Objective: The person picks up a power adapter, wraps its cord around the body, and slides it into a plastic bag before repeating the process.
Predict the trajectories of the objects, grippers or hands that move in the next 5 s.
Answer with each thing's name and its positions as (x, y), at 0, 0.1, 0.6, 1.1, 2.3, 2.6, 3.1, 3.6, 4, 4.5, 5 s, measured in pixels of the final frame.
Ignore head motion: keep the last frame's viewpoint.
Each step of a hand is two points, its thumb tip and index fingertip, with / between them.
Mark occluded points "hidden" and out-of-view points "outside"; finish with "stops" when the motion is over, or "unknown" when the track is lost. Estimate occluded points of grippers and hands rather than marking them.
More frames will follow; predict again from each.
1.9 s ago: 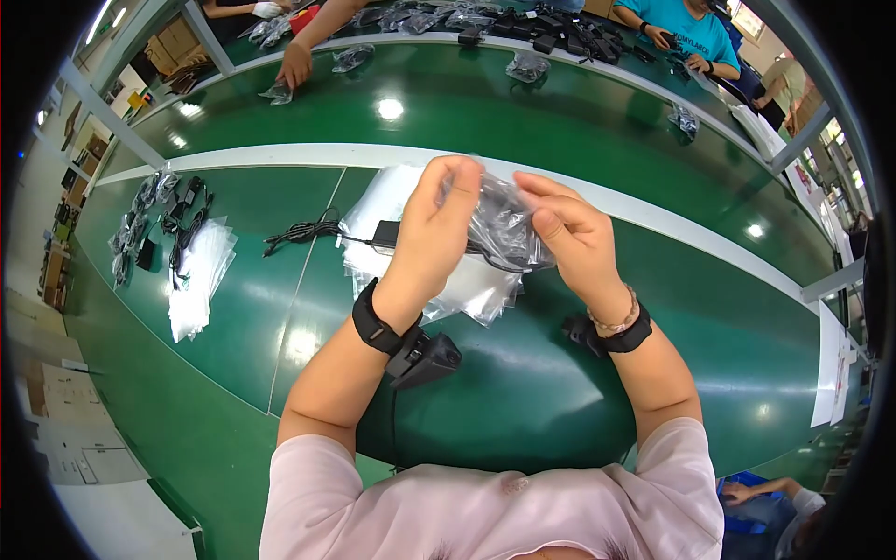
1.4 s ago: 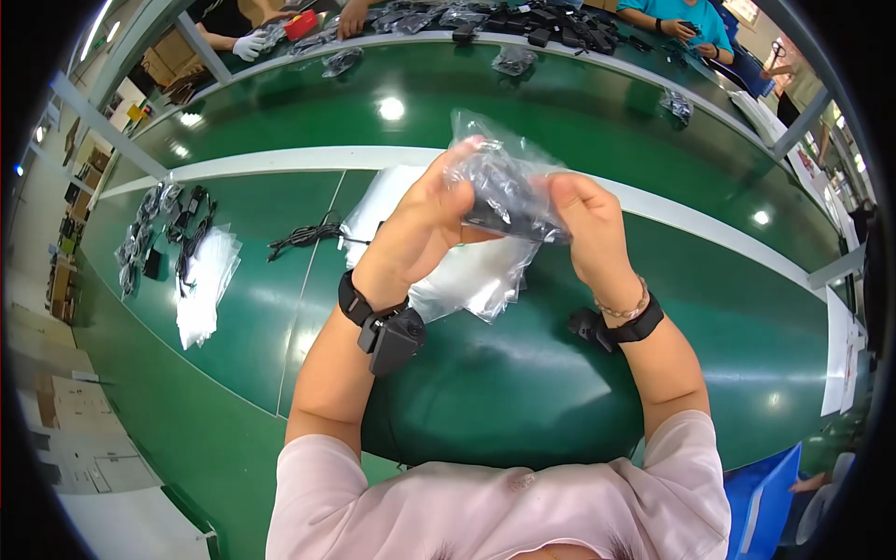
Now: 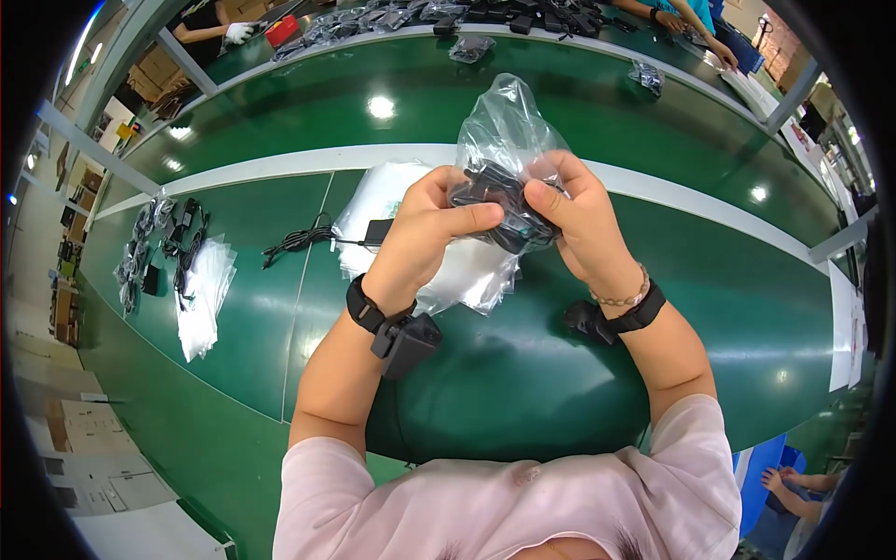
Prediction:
black power adapter with cord: (504, 207) (502, 196) (499, 209) (507, 209) (507, 224) (499, 207) (530, 196) (590, 89) (526, 76) stops
clear plastic bag: (504, 161) (499, 155) (497, 166) (498, 171) (494, 207) (492, 191) (530, 196) (590, 89) (526, 76) stops
black power adapter with cord: hidden hidden hidden hidden hidden hidden hidden (168, 238) (170, 228) (137, 222) (287, 179)
black power adapter with cord: hidden hidden hidden hidden hidden hidden hidden (182, 217) (188, 209) (154, 233) (300, 198)
left hand: (499, 211)/(487, 187) (494, 198)/(481, 166) (497, 218)/(493, 182) (512, 230)/(506, 200) (498, 219)/(489, 218) (470, 178)/(458, 159) (484, 183)/(475, 167) (200, 282)/(194, 284) (191, 228)/(175, 229) (101, 209)/(101, 207) (194, 188)/(198, 171)
right hand: (532, 180)/(523, 157) (525, 183)/(516, 160) (511, 207)/(508, 182) (518, 209)/(518, 186) (523, 179)/(495, 192) (531, 179)/(503, 175) (549, 179)/(526, 160) (590, 106)/(589, 103) (654, 142)/(647, 132) (767, 227)/(763, 222) (498, 210)/(488, 177)

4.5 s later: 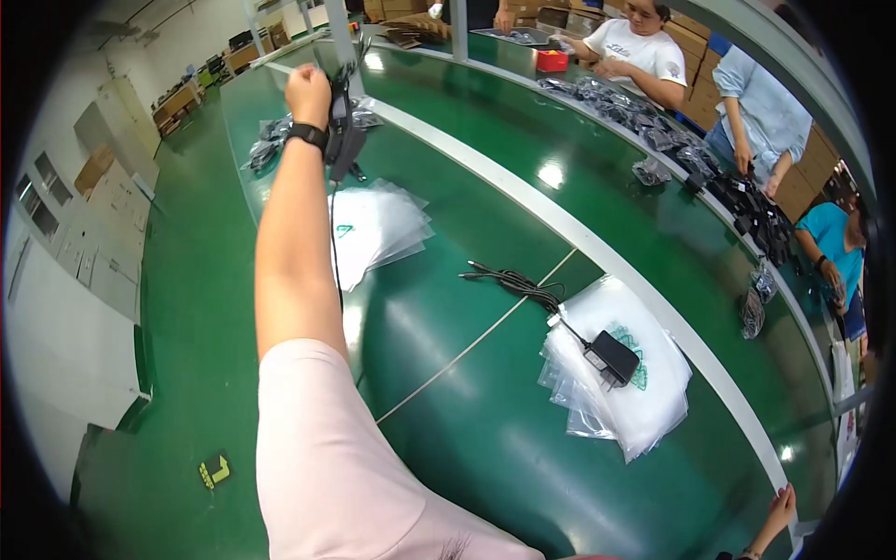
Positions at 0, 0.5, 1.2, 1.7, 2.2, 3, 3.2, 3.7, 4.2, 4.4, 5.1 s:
black power adapter with cord: (298, 169) (298, 169) (298, 169) (298, 169) (278, 33) (815, 417) (790, 451) (770, 355) (766, 384) (755, 428) (757, 433)
black power adapter with cord: (340, 115) (555, 234) (771, 440) (761, 474) stops
black power adapter with cord: (347, 140) (561, 265) (777, 460) (756, 507) stops
left hand: (316, 69)/(315, 67) (747, 339)/(746, 321) (721, 427)/(740, 394) (360, 150)/(357, 147) (303, 53)/(307, 47) (707, 537)/(724, 530) (777, 454)/(785, 424) (783, 339)/(780, 311) (773, 400)/(781, 349) (765, 445)/(774, 405) (766, 456)/(773, 416)
right hand: (789, 490)/(789, 483) (734, 424)/(716, 380) (788, 469)/(780, 460) (766, 511)/(768, 501) (791, 527)/(796, 519) (796, 430)/(806, 398) (771, 460)/(820, 420) (708, 453)/(728, 396) (780, 454)/(776, 431) (782, 431)/(789, 406) (776, 451)/(797, 414)

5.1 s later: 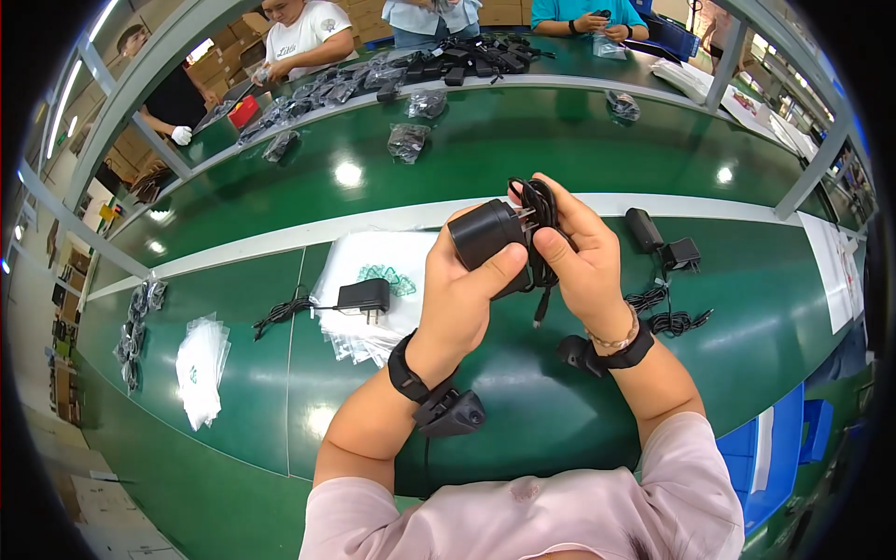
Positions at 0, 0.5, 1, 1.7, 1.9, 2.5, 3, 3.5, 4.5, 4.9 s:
black power adapter with cord: (491, 241) (477, 242) (487, 234) (527, 290) (549, 336) (481, 247) (476, 259) (578, 164) (571, 198) (570, 262)
clear plastic bag: hidden hidden hidden hidden hidden hidden hidden (418, 271) (484, 269) (508, 303)
left hand: (521, 248)/(505, 208) (510, 248)/(480, 211) (477, 245)/(436, 202) (499, 270)/(466, 226) (526, 300)/(535, 267) (524, 250)/(497, 212) (508, 254)/(477, 216) (452, 289)/(436, 273) (512, 280)/(479, 286) (575, 340)/(542, 333)
right hand: (539, 230)/(534, 176) (518, 249)/(510, 193) (474, 287)/(487, 199) (518, 219)/(491, 211) (506, 227)/(477, 236) (544, 263)/(530, 206) (510, 280)/(514, 202) (601, 174)/(598, 137) (613, 199)/(583, 195) (603, 266)/(580, 272)

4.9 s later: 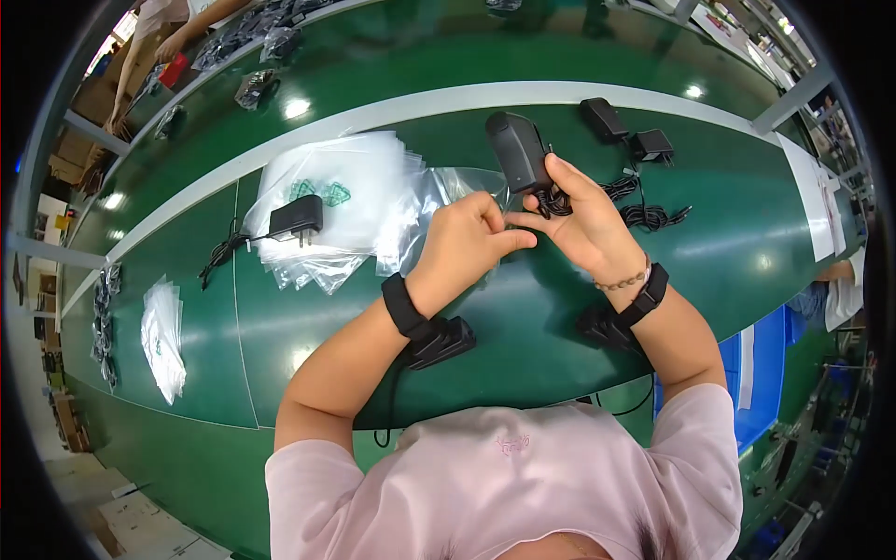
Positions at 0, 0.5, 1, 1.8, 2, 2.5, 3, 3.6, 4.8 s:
black power adapter with cord: (519, 154) (524, 168) (490, 212) (464, 110) (421, 156) (387, 119) (353, 162) (360, 139) (330, 146)
clear plastic bag: (448, 203) (477, 220) (441, 201) (419, 108) (412, 144) (373, 112) (372, 156) (390, 135) (359, 135)
left hand: (530, 242)/(492, 235) (485, 207)/(470, 213) (460, 172)/(462, 172) (487, 171)/(481, 156) (478, 170)/(473, 159) (486, 176)/(488, 162) (304, 123)/(327, 110) (386, 142)/(395, 126) (359, 146)/(367, 127)
right hand: (558, 157)/(531, 164) (548, 173)/(542, 146) (514, 234)/(514, 179) (498, 139)/(499, 110) (469, 173)/(475, 130) (422, 137)/(419, 98) (377, 177)/(382, 121) (402, 148)/(404, 99) (408, 140)/(404, 64)

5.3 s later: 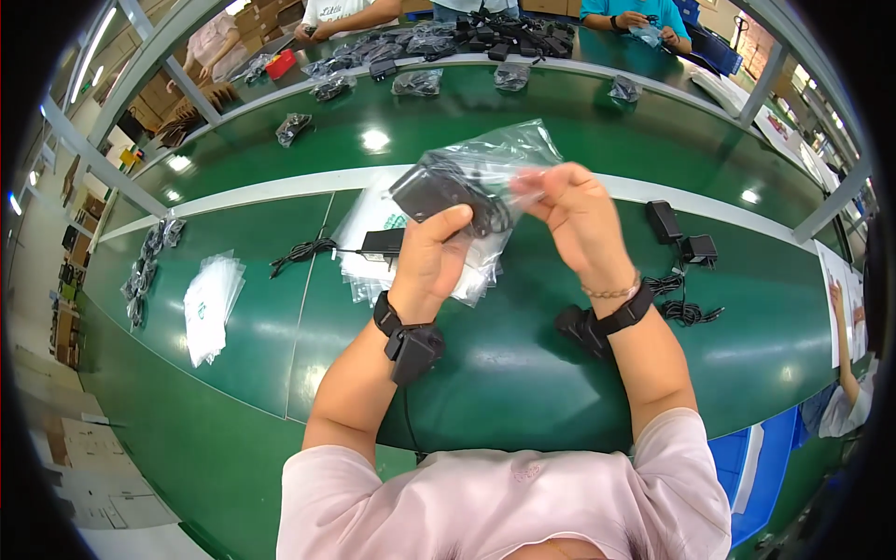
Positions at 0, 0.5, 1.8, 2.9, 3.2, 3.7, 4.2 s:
black power adapter with cord: (440, 196) (444, 198) (480, 222) (482, 230) (468, 221) (477, 73) (463, 100)
clear plastic bag: (480, 175) (495, 176) (501, 196) (484, 216) (465, 216) (475, 74) (463, 100)
left hand: (470, 210)/(470, 185) (480, 217)/(480, 175) (495, 212)/(481, 183) (474, 207)/(475, 195) (450, 188)/(448, 172) (521, 321)/(521, 314) (519, 328)/(519, 326)
right hand: (543, 179)/(530, 177) (562, 158)/(551, 161) (517, 208)/(508, 192) (515, 208)/(495, 196) (511, 198)/(487, 188) (516, 85)/(502, 78) (558, 124)/(537, 93)

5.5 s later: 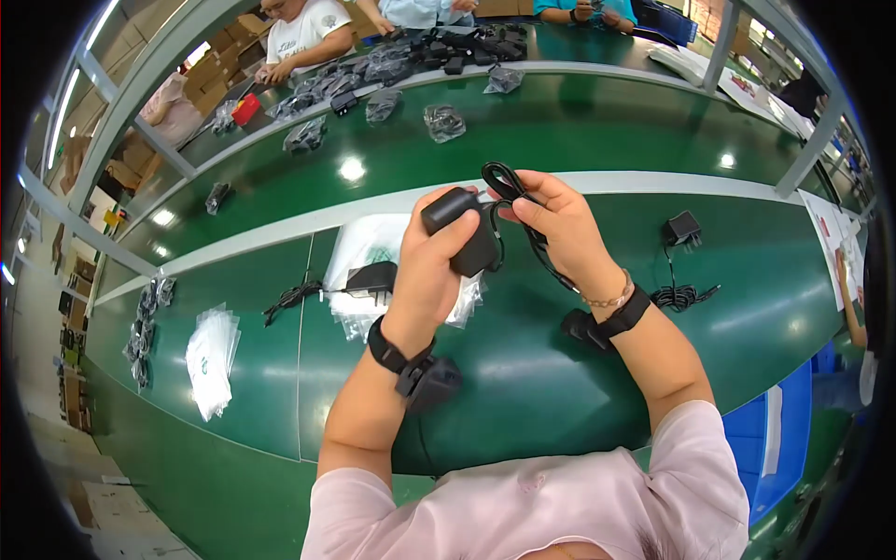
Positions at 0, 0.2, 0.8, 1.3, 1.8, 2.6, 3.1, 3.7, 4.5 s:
black power adapter with cord: (463, 231) (462, 228) (405, 224) (449, 239) (437, 228) (570, 130) (585, 127) (549, 211) (538, 286)
clear plastic bag: hidden hidden hidden hidden hidden (418, 253) (422, 252) (494, 259) (507, 267)
left hand: (464, 209)/(461, 186) (461, 208)/(463, 190) (452, 216)/(417, 188) (470, 223)/(447, 208) (454, 216)/(431, 196) (418, 243)/(411, 240) (431, 265)/(411, 270) (535, 279)/(501, 286) (508, 248)/(509, 266)
right hand: (518, 199)/(506, 171) (504, 214)/(494, 180) (494, 253)/(478, 245) (490, 229)/(468, 227) (457, 267)/(466, 233) (583, 161)/(588, 149) (602, 152)/(602, 143) (577, 211)/(554, 221) (549, 302)/(560, 265)

